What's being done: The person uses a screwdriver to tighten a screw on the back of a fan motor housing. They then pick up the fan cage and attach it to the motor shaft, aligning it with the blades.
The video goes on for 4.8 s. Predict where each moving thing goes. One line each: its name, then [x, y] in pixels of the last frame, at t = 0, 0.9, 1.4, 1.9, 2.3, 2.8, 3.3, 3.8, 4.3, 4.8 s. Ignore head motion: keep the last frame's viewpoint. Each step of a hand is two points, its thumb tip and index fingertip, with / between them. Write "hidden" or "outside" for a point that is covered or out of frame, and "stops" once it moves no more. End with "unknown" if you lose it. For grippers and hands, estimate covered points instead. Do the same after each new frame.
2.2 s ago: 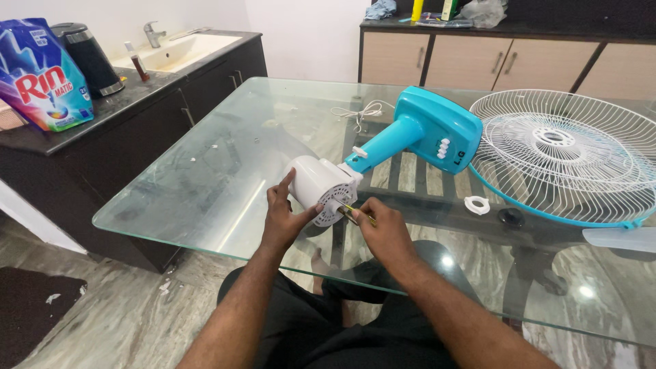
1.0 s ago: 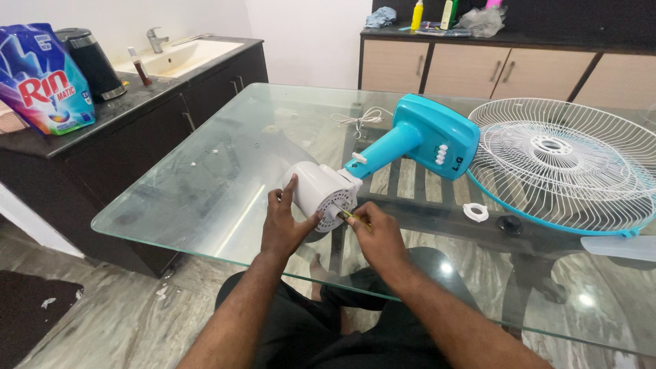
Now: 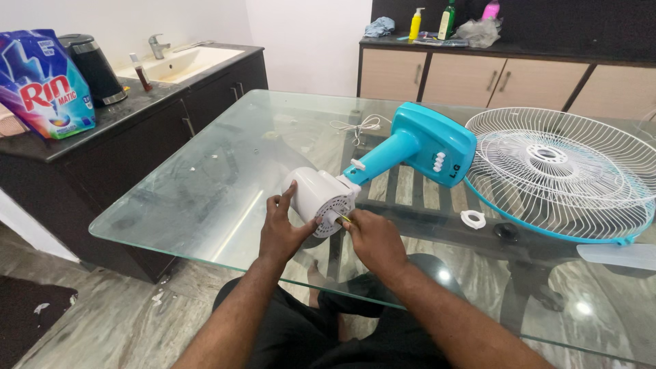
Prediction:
yellow screwdriver: [348, 220] [351, 222] [346, 218] [349, 219] [349, 218] [351, 220] [348, 219] [350, 218] [395, 223] [433, 223]
right hand: [345, 222]/[350, 224] [344, 223]/[352, 215] [342, 220]/[350, 223] [343, 220]/[353, 216] [341, 220]/[353, 222] [341, 222]/[353, 219] [341, 220]/[352, 220] [343, 216]/[348, 222] [386, 221]/[394, 221] [429, 226]/[435, 221]

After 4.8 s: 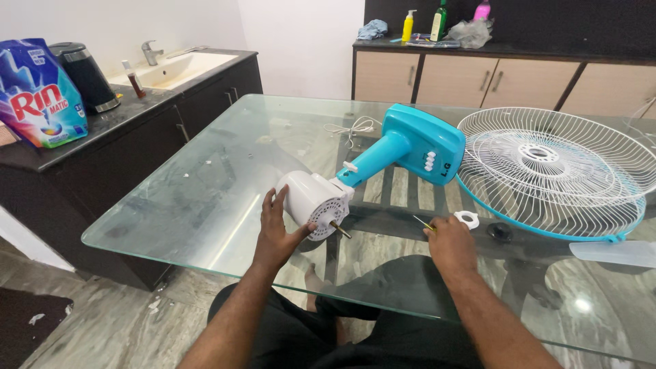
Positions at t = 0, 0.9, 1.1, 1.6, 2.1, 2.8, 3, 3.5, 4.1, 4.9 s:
turquoise table fan body with white motor housing: [368, 163] [368, 164] [371, 163] [372, 163] [366, 163] [341, 154] [335, 150] [331, 155] stops
yellow screwdriver: [428, 227] [423, 230] [424, 231] [439, 239] stops
left hand: [318, 227]/[284, 185] [316, 222]/[293, 172] [321, 217]/[295, 173] [320, 200]/[292, 170] [320, 199]/[288, 182] [301, 182]/[291, 208] [300, 184]/[292, 209] [313, 193]/[314, 221] [318, 196]/[303, 185] [350, 228]/[317, 181]
right hand: [425, 230]/[431, 225] [418, 231]/[418, 224] [416, 231]/[416, 225] [374, 222]/[378, 205] [341, 192]/[356, 175] [326, 175]/[322, 172] [325, 172]/[321, 171] [329, 177]/[325, 178] [327, 177]/[327, 166] [338, 161]/[327, 171]

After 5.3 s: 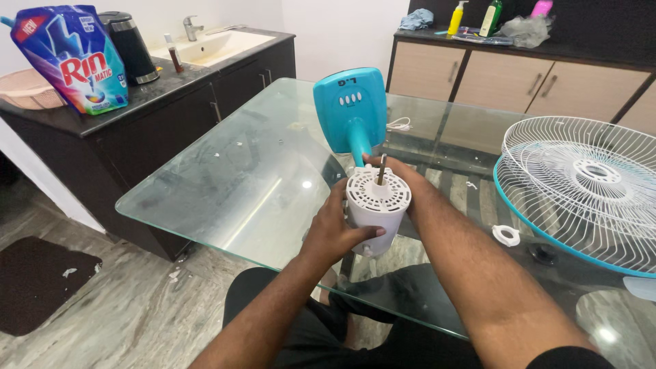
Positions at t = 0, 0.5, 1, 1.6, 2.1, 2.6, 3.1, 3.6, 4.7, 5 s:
turquoise table fan body with white motor housing: [361, 149] [366, 151] [366, 149] [365, 150] [367, 150] [368, 149] [379, 144] [384, 126] [357, 154] [355, 151]
left hand: [384, 233]/[348, 175] [379, 233]/[361, 181] [375, 233]/[359, 179] [379, 234]/[347, 173] [386, 214]/[369, 167] [390, 219]/[385, 170] [399, 229]/[391, 175] [398, 247]/[398, 199] [394, 220]/[376, 170] [389, 213]/[373, 168]
right hand: [364, 156]/[360, 172] [373, 171]/[357, 175] [378, 193]/[364, 191] [386, 201]/[378, 195] [395, 210]/[386, 206] [393, 191]/[380, 190] [378, 148]/[378, 140] [387, 136]/[392, 118] [375, 176]/[358, 181] [383, 205]/[376, 196]

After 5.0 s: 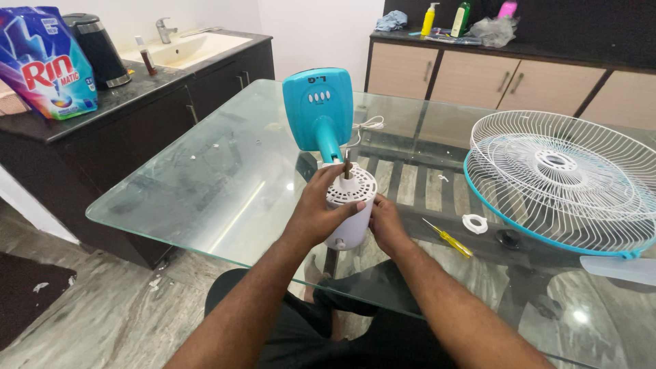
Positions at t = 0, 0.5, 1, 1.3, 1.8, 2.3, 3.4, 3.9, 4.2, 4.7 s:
white wire fan cage: [558, 160] [558, 160] [558, 160] [558, 160] [563, 160] [551, 153] [425, 73] [360, 126] [356, 128] [352, 129]
left hand: [364, 206]/[348, 164] [360, 206]/[342, 162] [359, 207]/[342, 164] [361, 208]/[345, 165] [360, 210]/[343, 165] [359, 210]/[334, 162] [346, 194]/[324, 154] [218, 151]/[242, 134] [228, 154]/[242, 134] [242, 172]/[233, 141]
right hand: [361, 200]/[355, 192] [366, 207]/[362, 200] [437, 192]/[438, 172] [510, 191]/[525, 164] [545, 205]/[543, 193] [540, 194]/[541, 194] [464, 178]/[466, 165] [414, 227]/[413, 213] [408, 234]/[405, 220] [431, 219]/[435, 192]

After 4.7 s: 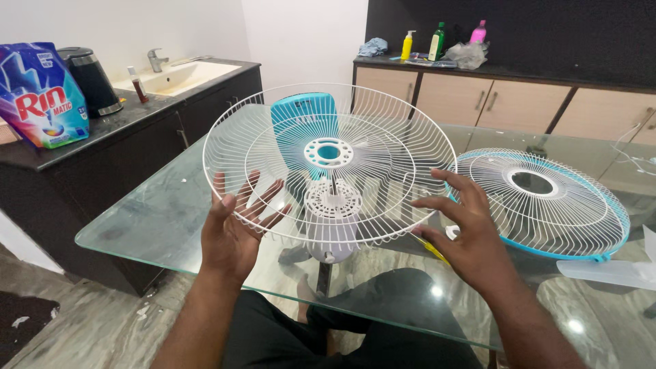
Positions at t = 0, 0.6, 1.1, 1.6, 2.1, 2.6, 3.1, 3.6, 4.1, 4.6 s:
white wire fan cage: [329, 154] [332, 178] [328, 174] [327, 162] [324, 176] [331, 157] [334, 173] [334, 191] stops
left hand: [232, 194]/[223, 165] [213, 187]/[242, 179] [221, 218]/[244, 194] [205, 208]/[252, 189] [202, 197]/[233, 186] [214, 206]/[238, 177] [197, 195]/[254, 191] [210, 209]/[254, 205] [202, 208]/[248, 205] [204, 204]/[249, 204]
right hand: [413, 233]/[415, 207] [455, 196]/[444, 195] [444, 176]/[440, 171] [432, 184]/[443, 159] [439, 168]/[423, 159] [459, 156]/[438, 144] [456, 160]/[432, 155] [448, 173]/[425, 166] [444, 185]/[431, 174] [447, 194]/[439, 180]

